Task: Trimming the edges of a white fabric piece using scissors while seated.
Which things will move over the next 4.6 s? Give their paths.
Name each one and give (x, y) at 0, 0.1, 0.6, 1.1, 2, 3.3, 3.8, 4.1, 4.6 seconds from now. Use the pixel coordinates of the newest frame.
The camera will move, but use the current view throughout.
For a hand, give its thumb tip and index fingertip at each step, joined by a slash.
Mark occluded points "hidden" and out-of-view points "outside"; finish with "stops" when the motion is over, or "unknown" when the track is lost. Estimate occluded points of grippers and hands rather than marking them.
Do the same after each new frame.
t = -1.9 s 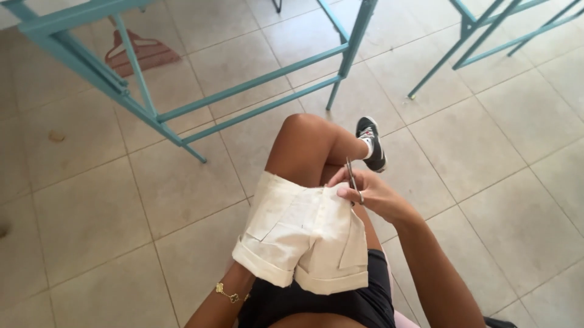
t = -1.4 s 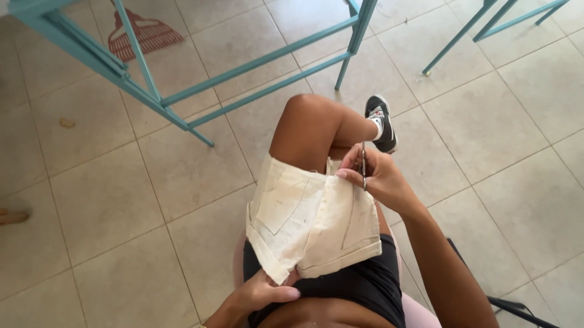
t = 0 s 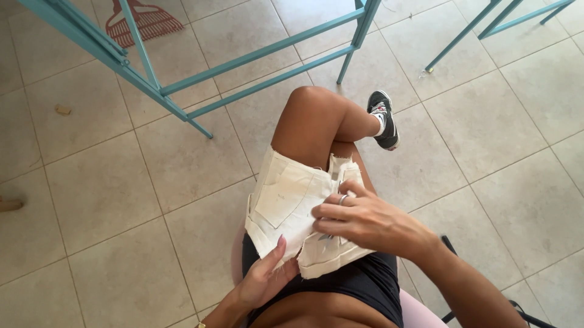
white fabric shorts piece: (303, 214) (306, 215) (305, 215) (310, 226) (323, 234) (319, 235) (315, 234) (317, 228) (313, 232)
small metal scissors: (334, 221) (345, 214) (347, 223) (361, 216) (383, 226) (373, 230) (363, 243) (395, 282) (352, 292)
left hand: (286, 236)/(322, 226) (286, 236)/(322, 227) (325, 267)/(324, 229) (349, 306)/(350, 245) (344, 227)/(325, 234) (334, 244)/(306, 254) (337, 262)/(341, 258) (329, 253)/(314, 261) (324, 258)/(317, 264)
right hand: (332, 213)/(324, 228) (337, 211)/(329, 221) (321, 228)/(331, 223) (338, 208)/(354, 220) (352, 225)/(358, 224) (341, 233)/(346, 238) (350, 250)/(342, 246) (363, 289)/(362, 251) (350, 321)/(324, 299)

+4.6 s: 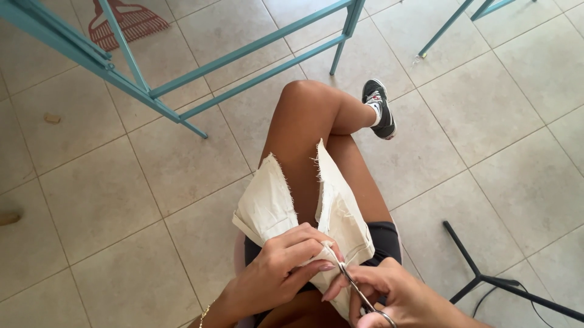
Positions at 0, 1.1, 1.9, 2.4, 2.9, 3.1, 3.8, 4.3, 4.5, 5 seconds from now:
white fabric shorts piece: (315, 235) (322, 236) stops
left hand: (328, 261)/(322, 267) (333, 262)/(326, 269) (340, 270)/(338, 272) (340, 269)/(341, 272) (343, 274)/(332, 276) (342, 273)/(333, 276) (344, 276)/(335, 280) stops
right hand: (359, 326)/(331, 302) outside/(329, 297) (357, 327)/(352, 309) (360, 326)/(351, 315) outside/(351, 307) (348, 327)/(360, 310) (356, 327)/(357, 313) (344, 310)/(368, 291) (346, 303)/(364, 287) (346, 306)/(368, 291)

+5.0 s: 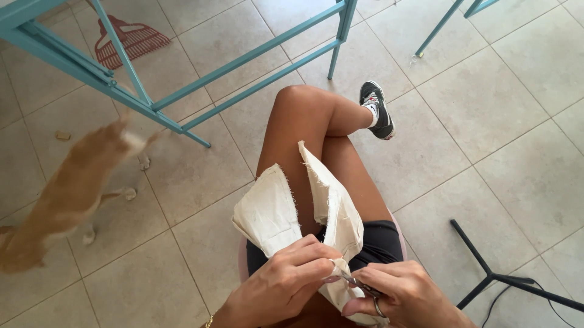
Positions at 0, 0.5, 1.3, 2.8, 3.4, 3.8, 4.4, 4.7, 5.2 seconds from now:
white fabric shorts piece: (316, 237) (317, 238) (325, 237) (318, 237) (322, 240) (320, 252) (318, 228) (314, 226) (319, 227)
small metal scissors: (364, 289) (365, 288) (374, 253) (364, 299) (374, 251) (390, 255) (405, 233) (364, 254) (362, 285)
left hand: (332, 273)/(328, 279) (334, 272)/(335, 281) (332, 263)/(326, 273) (337, 280)/(336, 286) (332, 272)/(326, 275) (309, 258)/(305, 262) (331, 262)/(324, 265) (328, 269)/(331, 267) (331, 266)/(322, 271)
right hand: (343, 305)/(364, 289) (344, 301)/(365, 289) (341, 255)/(354, 262) outside (356, 275)/(338, 230) (355, 270)/(356, 265) (351, 228)/(358, 217) (334, 248)/(344, 251) (344, 324)/(371, 299)

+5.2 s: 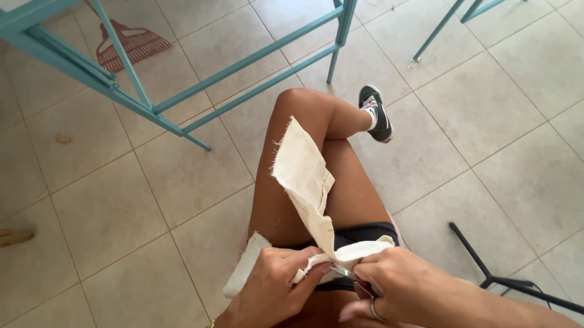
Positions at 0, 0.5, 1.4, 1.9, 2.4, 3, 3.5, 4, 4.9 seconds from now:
white fabric shorts piece: (318, 228) (320, 230) (323, 224) (324, 226) (324, 226) (327, 226) (328, 225) (331, 227) (345, 223)
small metal scissors: (360, 286) (359, 279) (374, 242) (366, 287) (363, 273) (366, 280) (369, 283) (377, 281) (393, 231)
left hand: (329, 266)/(320, 271) (325, 265)/(318, 276) (333, 265)/(338, 261) (335, 260)/(338, 258) (339, 264)/(339, 261) (337, 264)/(339, 258) (335, 263)/(337, 259) (332, 269)/(341, 269) (365, 271)/(351, 260)
right hand: (342, 325)/(369, 300) (372, 295)/(372, 292) (341, 234)/(352, 240) (349, 325)/(379, 302) (350, 303)/(379, 286) (385, 299)/(381, 302) (358, 322)/(382, 308) (363, 304)/(383, 297) (358, 228)/(374, 232)

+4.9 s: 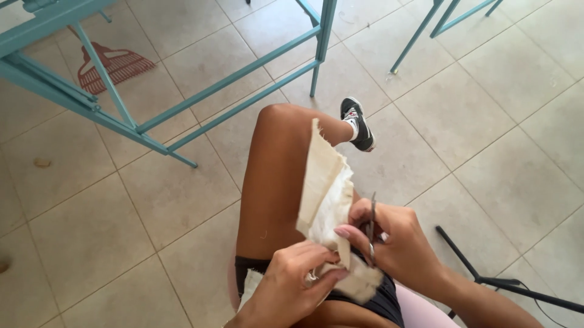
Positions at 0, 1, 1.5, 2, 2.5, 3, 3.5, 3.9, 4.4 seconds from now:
white fabric shorts piece: (327, 228) (315, 225) (309, 226) stops
small metal scissors: (372, 232) (372, 253) (364, 269) (362, 265) (362, 265) (361, 268) (377, 253) (366, 254) (374, 296)
left hand: (349, 274)/(335, 264) (329, 260)/(324, 262) (325, 254)/(325, 257) (325, 254)/(325, 261) (333, 263)/(328, 263) (332, 261)/(327, 263) (332, 264)/(330, 262) (332, 264)/(328, 262) (333, 259)/(325, 267)
right hand: (340, 232)/(355, 235) (343, 254)/(345, 251) (355, 304)/(381, 276) (359, 296)/(379, 274) (359, 296)/(381, 277) (351, 307)/(385, 286) (342, 277)/(355, 255) (336, 247)/(343, 251) (351, 304)/(371, 294)

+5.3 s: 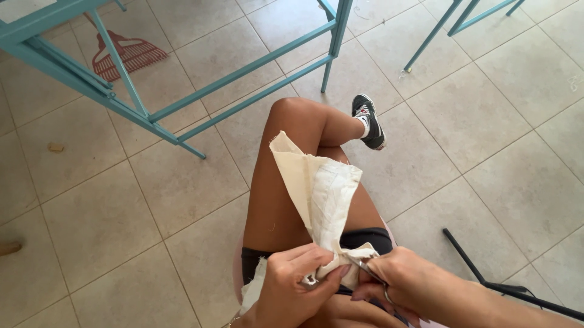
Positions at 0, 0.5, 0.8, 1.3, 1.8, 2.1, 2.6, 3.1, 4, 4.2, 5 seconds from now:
white fabric shorts piece: (324, 224) (325, 226) (329, 225) (330, 220) (334, 227) (337, 227) (341, 228) (346, 232) (344, 235) (328, 237) (290, 169)
small metal scissors: (370, 273) (385, 263) (389, 252) (375, 244) (370, 284) (368, 282) (368, 279) (368, 279) (401, 217) (372, 275) (356, 148)
left hand: (344, 262)/(326, 269) (345, 265)/(332, 267) (344, 266)/(339, 268) (344, 263)/(337, 260) (339, 258)/(337, 253) (339, 259)/(337, 254) (340, 260)/(341, 254) (344, 266)/(342, 261) (319, 257)/(327, 263) (284, 240)/(294, 240) (221, 70)/(235, 62)
right hand: (366, 295)/(374, 306) (350, 257)/(357, 259) (351, 249)/(357, 255) (347, 252)/(353, 245) (352, 317)/(377, 299) (353, 316)/(375, 299) (355, 317)/(376, 299) (352, 318)/(370, 303) (364, 223)/(371, 222) (349, 267)/(355, 269) (322, 147)/(347, 156)

